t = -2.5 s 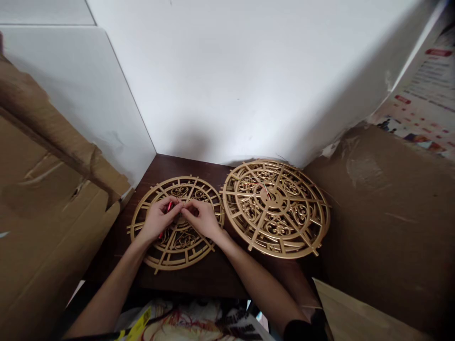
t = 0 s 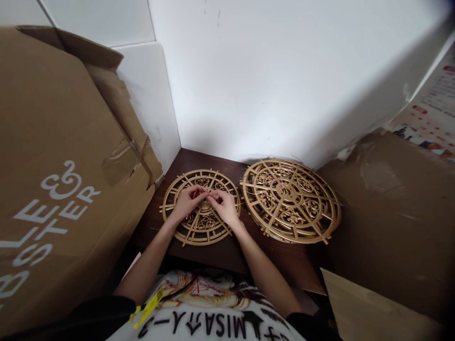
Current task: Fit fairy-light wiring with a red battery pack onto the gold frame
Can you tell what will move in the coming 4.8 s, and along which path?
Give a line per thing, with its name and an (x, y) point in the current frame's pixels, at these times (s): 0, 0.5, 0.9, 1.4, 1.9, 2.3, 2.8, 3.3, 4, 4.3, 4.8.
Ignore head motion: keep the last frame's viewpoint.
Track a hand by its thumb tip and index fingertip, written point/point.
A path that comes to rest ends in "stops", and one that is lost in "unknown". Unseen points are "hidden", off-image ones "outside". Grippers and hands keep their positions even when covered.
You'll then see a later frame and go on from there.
red cylindrical battery: (193, 197) (192, 198) (193, 197) (193, 197) (194, 197) (196, 195) (197, 203) (197, 204) (197, 203) (198, 202) (194, 208)

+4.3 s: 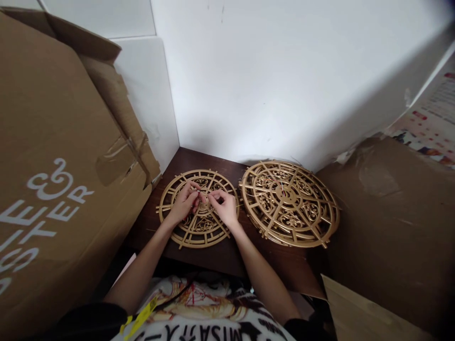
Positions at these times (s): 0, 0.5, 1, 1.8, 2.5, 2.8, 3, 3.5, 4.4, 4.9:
red cylindrical battery: (196, 204) (192, 209) (195, 205) (184, 200) (188, 199) stops
thin fairy-light wires: (205, 193) (204, 196) (203, 194) (198, 197) (194, 207) (193, 207) (194, 207) (197, 204) (195, 207) (195, 208)
left hand: (200, 192)/(199, 190) (200, 193)/(198, 190) (200, 195)/(199, 192) (185, 184)/(181, 185) (187, 183)/(181, 185) (187, 183)/(181, 185) (187, 183)/(181, 186) (189, 184)/(181, 186) stops
right hand: (210, 196)/(208, 199) (208, 197)/(207, 200) (206, 198)/(205, 199) (207, 202)/(206, 199) (194, 212)/(195, 213) (195, 211)/(196, 212) (195, 210)/(196, 210) (200, 207)/(201, 211) (196, 210)/(199, 216) (196, 212)/(200, 218)

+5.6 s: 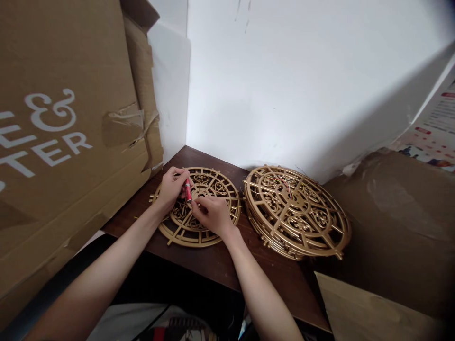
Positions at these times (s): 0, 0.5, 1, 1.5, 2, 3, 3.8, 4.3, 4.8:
left hand: (192, 172)/(184, 174) (192, 173)/(185, 175) (192, 173)/(186, 175) (192, 173)/(185, 175) (195, 176)/(188, 177) (198, 180)/(191, 180) stops
right hand: (194, 203)/(197, 211) (195, 202)/(197, 209) (195, 201)/(193, 205) (193, 205)/(194, 208) (189, 207)/(194, 212) (190, 211)/(193, 215) stops

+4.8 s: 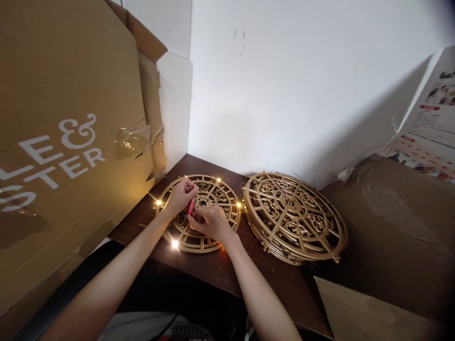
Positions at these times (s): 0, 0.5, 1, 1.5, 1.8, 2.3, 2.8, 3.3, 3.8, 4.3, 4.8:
red cylindrical battery: (191, 207) (192, 208) (190, 209) (185, 203) (179, 210) (188, 203) (194, 193) (196, 194) (193, 197) stops
thin fairy-light wires: (194, 211) (195, 212) (193, 213) (197, 197) (203, 193) (210, 191) (208, 190) (205, 193) (206, 195) (212, 195) (210, 192)
left hand: (200, 189)/(193, 190) (198, 190)/(193, 190) (198, 190)/(193, 191) (196, 184)/(190, 185) (201, 191)/(197, 191) (200, 186)/(203, 183) (207, 196)/(206, 187) (210, 197)/(211, 188) (209, 196)/(212, 195) stops
right hand: (191, 218)/(197, 225) (191, 218)/(198, 226) (191, 219)/(198, 227) (199, 204)/(197, 208) (209, 196)/(206, 196) (227, 187)/(221, 188) (220, 190)/(224, 181) (210, 199)/(216, 182) (210, 200)/(220, 180) (221, 195)/(227, 187) (210, 207)/(202, 208)

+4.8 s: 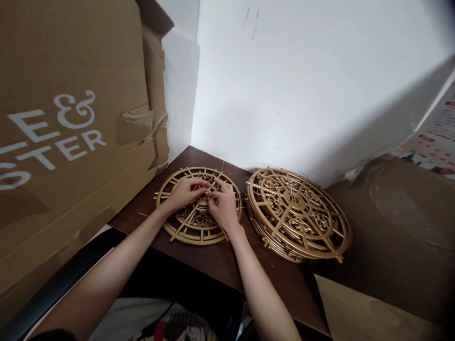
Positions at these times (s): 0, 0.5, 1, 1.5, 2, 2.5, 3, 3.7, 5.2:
right hand: (211, 199)/(204, 200) (203, 199)/(201, 199) (201, 198)/(203, 200) (209, 190)/(210, 196) (212, 192)/(212, 196) (218, 184)/(215, 187) (210, 189)/(209, 193) (207, 193)/(207, 199) unknown

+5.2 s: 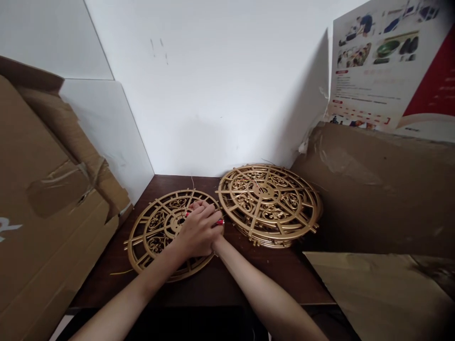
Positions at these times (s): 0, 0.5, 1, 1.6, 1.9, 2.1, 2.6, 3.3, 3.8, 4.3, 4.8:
red cylindrical battery: hidden hidden (195, 207) (175, 207) (175, 208) (175, 207) (174, 209) (171, 208) (171, 210) stops
thin fairy-light wires: hidden hidden (196, 197) (191, 200) stops

